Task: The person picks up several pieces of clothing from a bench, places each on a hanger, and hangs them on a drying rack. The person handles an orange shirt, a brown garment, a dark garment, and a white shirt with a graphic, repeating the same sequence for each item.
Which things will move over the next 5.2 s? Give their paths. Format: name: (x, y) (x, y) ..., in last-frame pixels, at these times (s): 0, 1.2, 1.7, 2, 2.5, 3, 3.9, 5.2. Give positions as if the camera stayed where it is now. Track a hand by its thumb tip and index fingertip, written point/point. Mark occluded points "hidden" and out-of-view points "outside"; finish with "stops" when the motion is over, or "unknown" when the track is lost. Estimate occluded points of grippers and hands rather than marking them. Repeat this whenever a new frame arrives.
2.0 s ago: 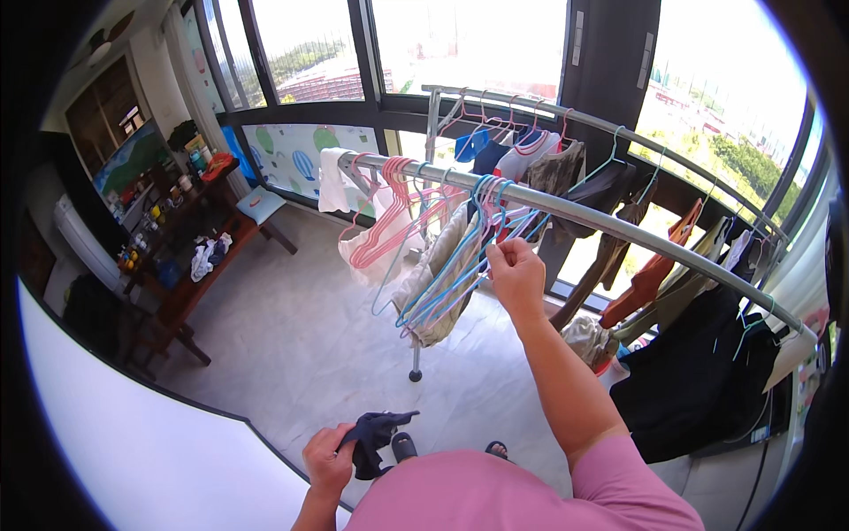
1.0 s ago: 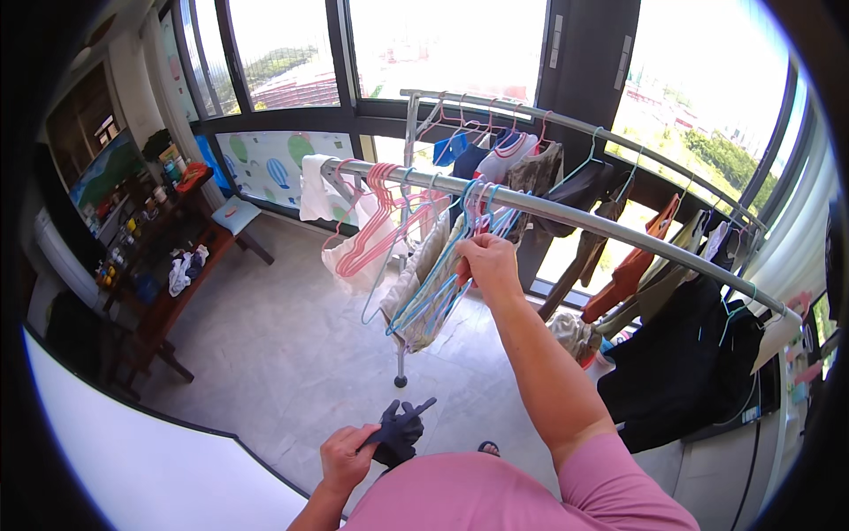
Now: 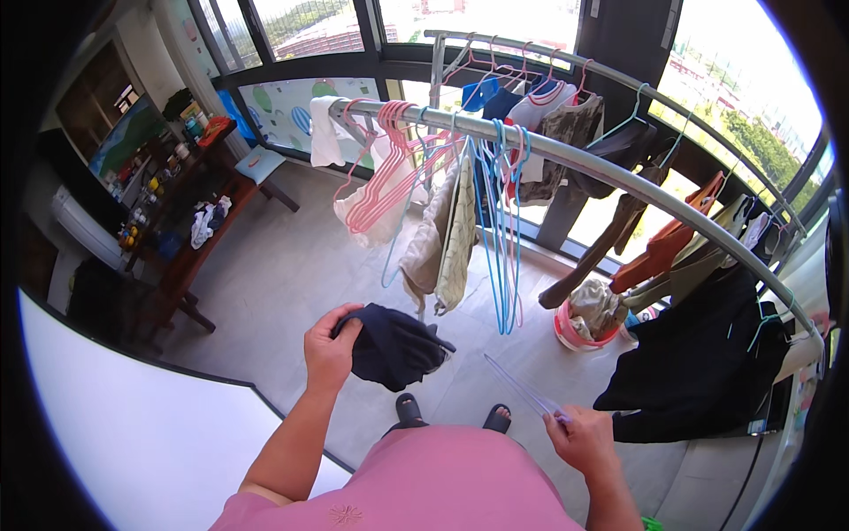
navy shirt with white stripes: (394, 346) (352, 356) (315, 390) (308, 407) (365, 354) (444, 347) (471, 350) (607, 390)
purple hanger: (533, 397) (348, 359) (330, 443) (322, 433) (433, 388) (509, 382) (433, 325) (654, 358)
left hand: (358, 321)/(360, 309) (335, 303)/(334, 299) (222, 487)/(234, 452) (230, 394)/(223, 353) (267, 334)/(274, 317) (381, 377)/(372, 340) (379, 331)/(381, 314) (425, 417)/(436, 398)
right hand: (551, 418)/(559, 424) (471, 397)/(455, 399) (416, 425)/(392, 413) (402, 443)/(372, 432) (458, 397)/(451, 386) (490, 381)/(485, 364) (562, 378)/(573, 364) (655, 376)/(659, 374)

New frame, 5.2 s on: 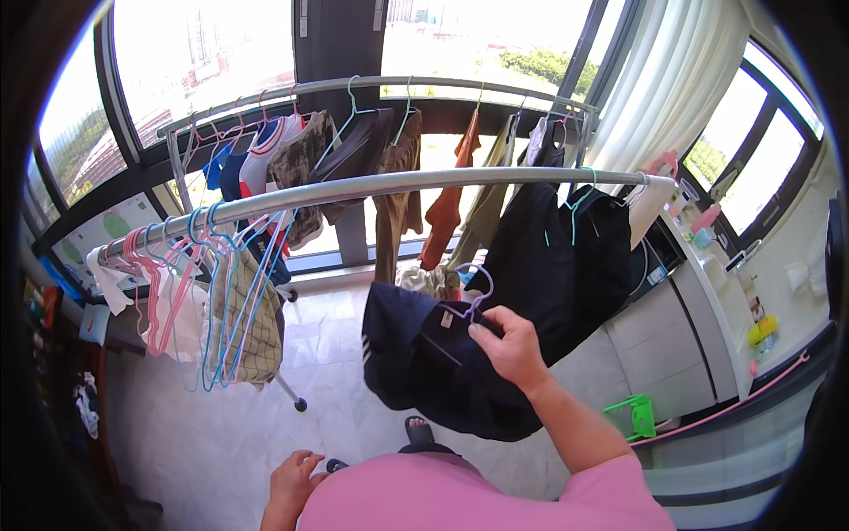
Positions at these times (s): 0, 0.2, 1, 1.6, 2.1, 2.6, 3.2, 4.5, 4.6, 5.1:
navy shirt with white stripes: (444, 365) (468, 337) (464, 291) (464, 304) stops
purple hanger: (460, 316) (469, 270) (489, 212) stops
small white garment: hidden hidden hidden hidden (88, 427) (88, 427) (88, 427) (85, 437) (79, 439) (92, 446)
left hand: (327, 478)/(321, 457) (327, 479)/(328, 461) (332, 486)/(335, 470) (349, 495)/(350, 484) (272, 515)/(267, 500) (209, 522)/(204, 513) (132, 493)/(134, 492) unknown
right hand: (474, 329)/(480, 324) (485, 278)/(488, 276) (481, 240)/(496, 227) (494, 229)/(517, 206) (263, 460)/(249, 443) (319, 423)/(326, 419) (115, 414)/(117, 409) (82, 439)/(85, 438) unknown

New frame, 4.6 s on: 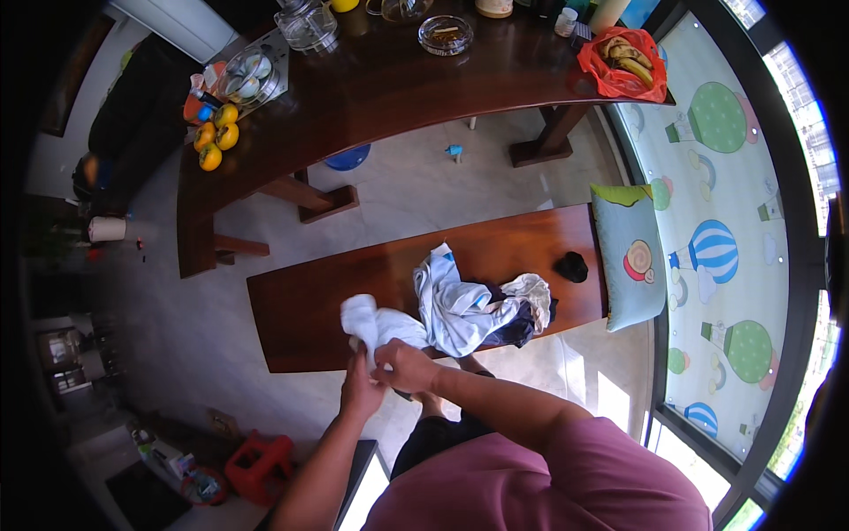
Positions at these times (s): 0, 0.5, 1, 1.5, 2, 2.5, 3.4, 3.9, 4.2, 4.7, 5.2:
white shirt with blue graphic: (454, 305) (442, 302) (425, 369) (421, 525) outside outside outside outside outside outside outside
small white garment: (378, 325) (420, 377) stops
left hand: (387, 373)/(369, 347) (351, 352)/(332, 340) (368, 345)/(380, 338) (285, 416)/(292, 406) (475, 503)/(483, 497) outside outside outside outside outside outside
right hand: (380, 371)/(383, 361) (456, 311)/(456, 299) (393, 488)/(378, 483) outside unknown

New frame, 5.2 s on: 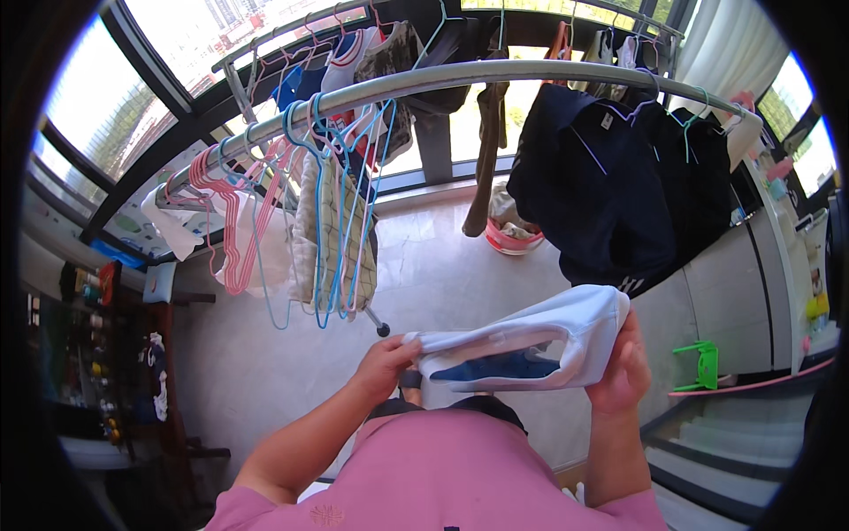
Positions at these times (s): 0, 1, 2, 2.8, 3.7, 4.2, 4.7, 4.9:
white shirt with blue graphic: (524, 348) (343, 411) (314, 411) (319, 421) (326, 419) (333, 418) (304, 403) (276, 399)
blue hanger: hidden hidden hidden (364, 185) (352, 172) (367, 184) (448, 318) (460, 349)
left hand: (418, 345)/(427, 346) (336, 441)/(318, 390) (295, 433)/(279, 397) (303, 435)/(285, 406) (312, 438)/(297, 408) (318, 433)/(304, 401) (285, 427)/(271, 381) (257, 428)/(238, 375)
right hand: (625, 351)/(605, 294) (388, 226)/(391, 212) (321, 197)/(329, 183) (368, 184)/(373, 181) (354, 192)/(355, 174) (359, 187)/(364, 177) (460, 329)/(477, 326) (479, 365)/(496, 364)

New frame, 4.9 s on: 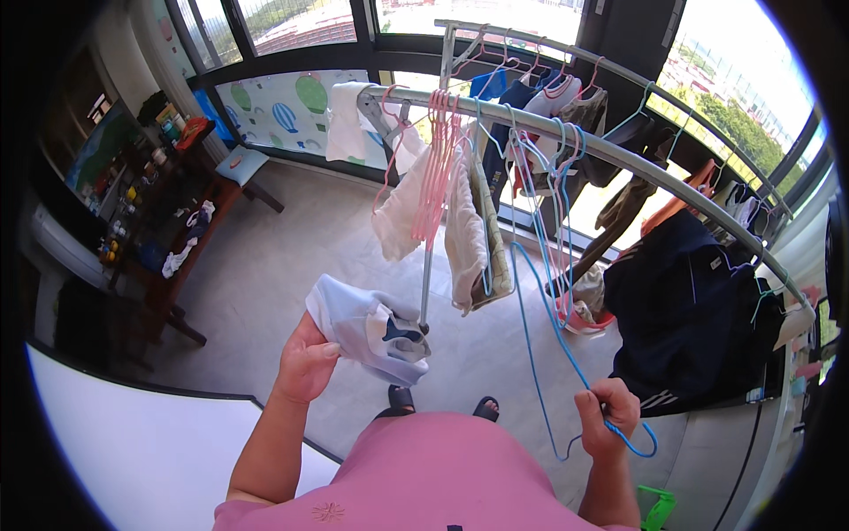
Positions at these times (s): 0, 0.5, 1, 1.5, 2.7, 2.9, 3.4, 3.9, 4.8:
white shirt with blue graphic: (369, 332) (384, 307) (403, 335) (362, 313) (464, 372) (476, 363) (486, 361) (516, 407) (651, 325)
blue hanger: (568, 372) (588, 188) (652, 199) (432, 299) (477, 344) (479, 350) (499, 360) (524, 393) (698, 248)
left hand: (335, 348)/(336, 289) (292, 284)/(331, 219) (269, 270)/(330, 213) (203, 256)/(246, 208) (391, 343)/(391, 329) (408, 343)/(404, 329) (380, 314)/(386, 313) (451, 364)/(465, 356) (469, 399)/(473, 381)
right hand: (578, 390)/(586, 396) (661, 307)/(620, 305) (752, 319)/(691, 301) (472, 311)/(480, 323) (556, 377)/(561, 373) (563, 369)/(567, 369) (568, 392)/(582, 390) (569, 454)/(566, 446) (678, 322)/(675, 317)

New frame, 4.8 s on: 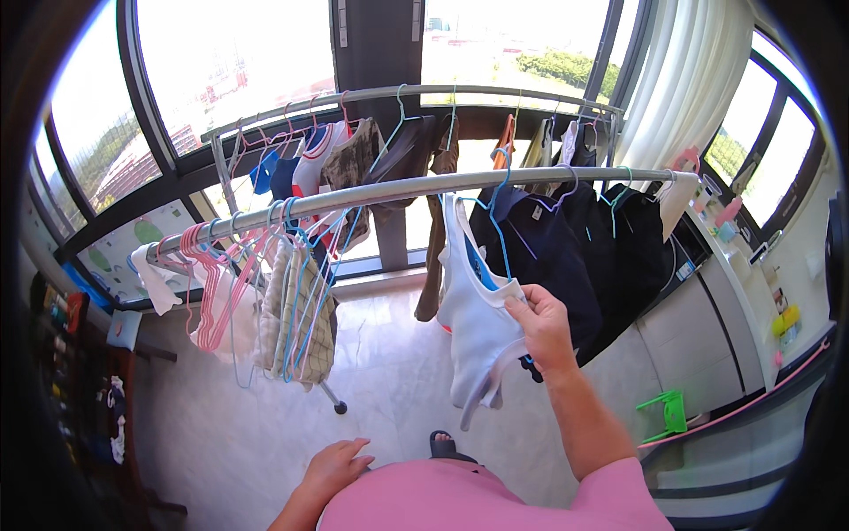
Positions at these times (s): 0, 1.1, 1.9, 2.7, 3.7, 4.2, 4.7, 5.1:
white shirt with blue graphic: (480, 319) (392, 329) hidden hidden hidden hidden hidden hidden
blue hanger: (491, 219) (437, 235) hidden hidden hidden hidden hidden hidden
dark purple clothing with white trim: (115, 400) (115, 400) (115, 400) (115, 400) (116, 408) (86, 385) (75, 397) (69, 401)
left hand: (372, 460)/(368, 443) (312, 493)/(305, 478) (212, 508)/(209, 497) (122, 480)/(122, 478) (107, 437)/(111, 440) (103, 407)/(113, 410) (88, 420)/(92, 414) (76, 421)/(76, 414)
right hand: (508, 299)/(505, 295) (406, 339)/(410, 332) (365, 447)/(366, 442) (145, 421)/(148, 416) (128, 400)/(126, 396) (97, 394)/(93, 391) (79, 394)/(74, 389) (78, 389)/(80, 390)

